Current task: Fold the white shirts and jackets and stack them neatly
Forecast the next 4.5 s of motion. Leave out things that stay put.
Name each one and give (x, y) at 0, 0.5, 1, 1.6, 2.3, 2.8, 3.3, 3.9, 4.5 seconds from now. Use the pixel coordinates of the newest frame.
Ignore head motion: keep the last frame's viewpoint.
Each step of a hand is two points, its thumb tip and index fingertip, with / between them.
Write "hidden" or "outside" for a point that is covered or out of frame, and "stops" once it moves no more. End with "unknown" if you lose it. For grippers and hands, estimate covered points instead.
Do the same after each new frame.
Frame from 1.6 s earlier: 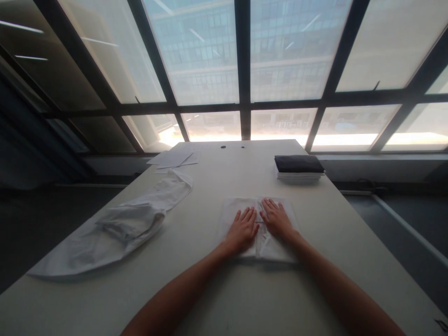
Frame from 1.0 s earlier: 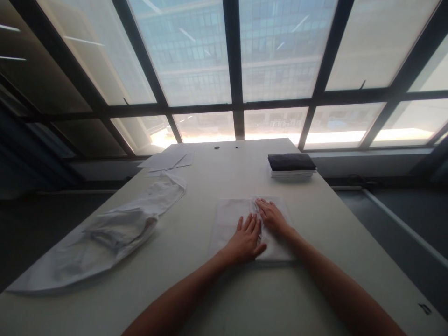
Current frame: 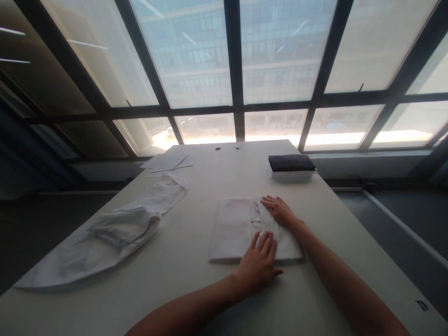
left hand: (286, 273)/(279, 243) (250, 239)/(245, 238) (222, 228)/(220, 225) (218, 226)/(216, 231) (261, 244)/(262, 224) (235, 241)/(231, 221) (226, 209)/(223, 204) (231, 214)/(229, 206) (229, 216)/(230, 210)
right hand: (270, 207)/(260, 201) (278, 235)/(278, 232) (280, 222)/(279, 215) (275, 217)/(274, 216) (260, 236)/(256, 221) (268, 223)/(269, 208) (261, 201)/(263, 196) (271, 212)/(263, 201) (270, 212)/(268, 210)

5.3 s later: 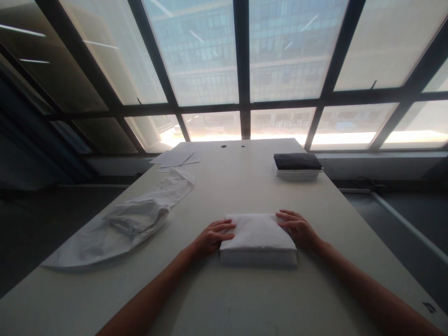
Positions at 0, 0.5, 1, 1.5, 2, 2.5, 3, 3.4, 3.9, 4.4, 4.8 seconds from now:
folded white shirt: (257, 238) (257, 233) (255, 236) (258, 235) (259, 227) (258, 223) (255, 220) (255, 220) (252, 221) (250, 219) (251, 217)
left hand: (225, 237)/(235, 238) (249, 263)/(264, 256) (256, 266)/(268, 267) (253, 237)/(262, 227) (248, 240)/(258, 234) (238, 234)/(245, 220) (251, 218)/(252, 207) (226, 200)/(227, 197) (220, 206)/(221, 203) (216, 222)/(218, 209) (216, 236)/(219, 216)
right hand: (283, 226)/(277, 227) (269, 250)/(260, 232) (269, 249)/(252, 234) (271, 254)/(253, 240) (265, 192)/(266, 193) (277, 195)/(277, 192) (265, 224)/(258, 215) (269, 238)/(268, 232) (265, 242)/(273, 227) (263, 245)/(270, 220) (274, 253)/(281, 228)

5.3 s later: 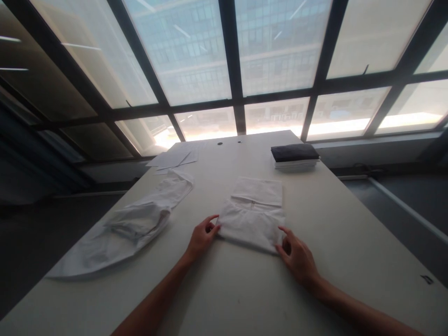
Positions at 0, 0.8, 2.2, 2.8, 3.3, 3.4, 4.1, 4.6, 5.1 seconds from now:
folded white shirt: (253, 214) (254, 214) (255, 215) (257, 216) (252, 222) (252, 223) (255, 227) (258, 224) (252, 222)
left hand: (220, 224)/(220, 216) (227, 201)/(226, 195) (265, 226)/(261, 209) (245, 217)/(240, 204) (220, 220)/(225, 211) (211, 216)/(217, 209) (263, 221)/(266, 207) (264, 217)/(265, 203) (238, 216)/(235, 204)
right hand: (278, 244)/(277, 228) (279, 212)/(280, 202) (267, 184)/(268, 181) (267, 185)/(266, 187) (263, 241)/(261, 244) (265, 246)/(261, 248) (269, 217)/(271, 204) (281, 209)/(278, 197) (261, 213)/(263, 200)

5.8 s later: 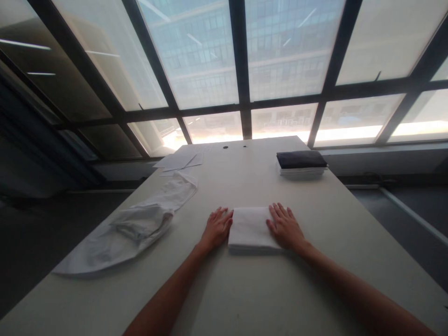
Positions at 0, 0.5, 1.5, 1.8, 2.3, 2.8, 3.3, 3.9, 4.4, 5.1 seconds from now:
folded white shirt: (259, 229) (261, 229) (265, 227) (264, 227) (263, 224) (264, 223) (264, 224) (261, 224) (263, 224) (263, 220)
left hand: (230, 217)/(232, 212) (261, 225)/(259, 210) (260, 245)/(266, 227) (262, 250)/(270, 233) (262, 245)/(270, 229) (255, 231)/(254, 215) (241, 220)/(237, 208) (240, 221)/(232, 210) (240, 221)/(233, 210) (245, 223)/(245, 210)
right hand: (268, 220)/(270, 207) (268, 232)/(264, 215) (279, 230)/(272, 215) (267, 241)/(263, 221) (276, 226)/(273, 210) (289, 216)/(290, 206) (290, 216)/(290, 208) (289, 229)/(287, 217) (287, 222)/(289, 228) (290, 219)/(280, 214)

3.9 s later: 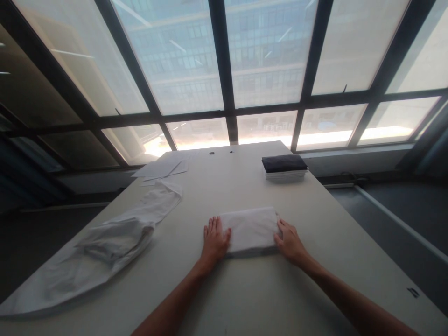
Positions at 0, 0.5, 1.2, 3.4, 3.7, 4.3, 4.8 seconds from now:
folded white shirt: (249, 231) (250, 230) (250, 226) (284, 157) (283, 161) stops
left hand: (228, 229)/(219, 218) (227, 229)/(221, 218) (232, 231)/(233, 217) (270, 159)/(268, 159) (268, 162)/(263, 161) (264, 196)/(264, 188) (249, 223)/(249, 212)
right hand: (276, 233)/(274, 221) (273, 226)/(276, 232) (275, 224)/(266, 219) (300, 156)/(302, 158) (301, 163)/(302, 162) (295, 195)/(292, 189) (264, 211)/(261, 209)

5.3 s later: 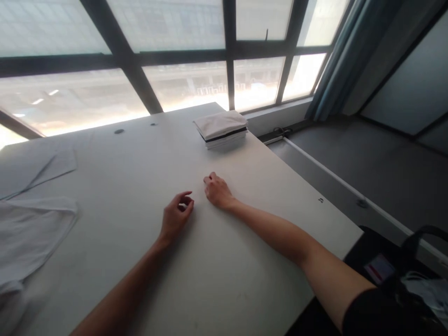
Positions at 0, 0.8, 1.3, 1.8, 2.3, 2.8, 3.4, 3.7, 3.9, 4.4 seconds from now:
crumpled white long-sleeved garment: (25, 252) (25, 252) (25, 252) outside (8, 293) (36, 277) (77, 268) (71, 271) (79, 265) (124, 244)
left hand: (193, 201)/(191, 193) (113, 260)/(115, 251) outside (5, 315)/outside (129, 261)/(132, 245) (106, 270)/(108, 259) (181, 261)/(176, 240) (173, 256)/(173, 238) (166, 256)/(168, 241) (155, 259)/(157, 266)
right hand: (207, 187)/(205, 184) (205, 186)/(202, 185) (205, 187)/(203, 186) (205, 187)/(203, 187) (204, 187)/(202, 187) (204, 187)/(202, 187) (203, 187)/(200, 185) (171, 198)/(169, 189) (161, 195)/(159, 187) (205, 194)/(205, 191)

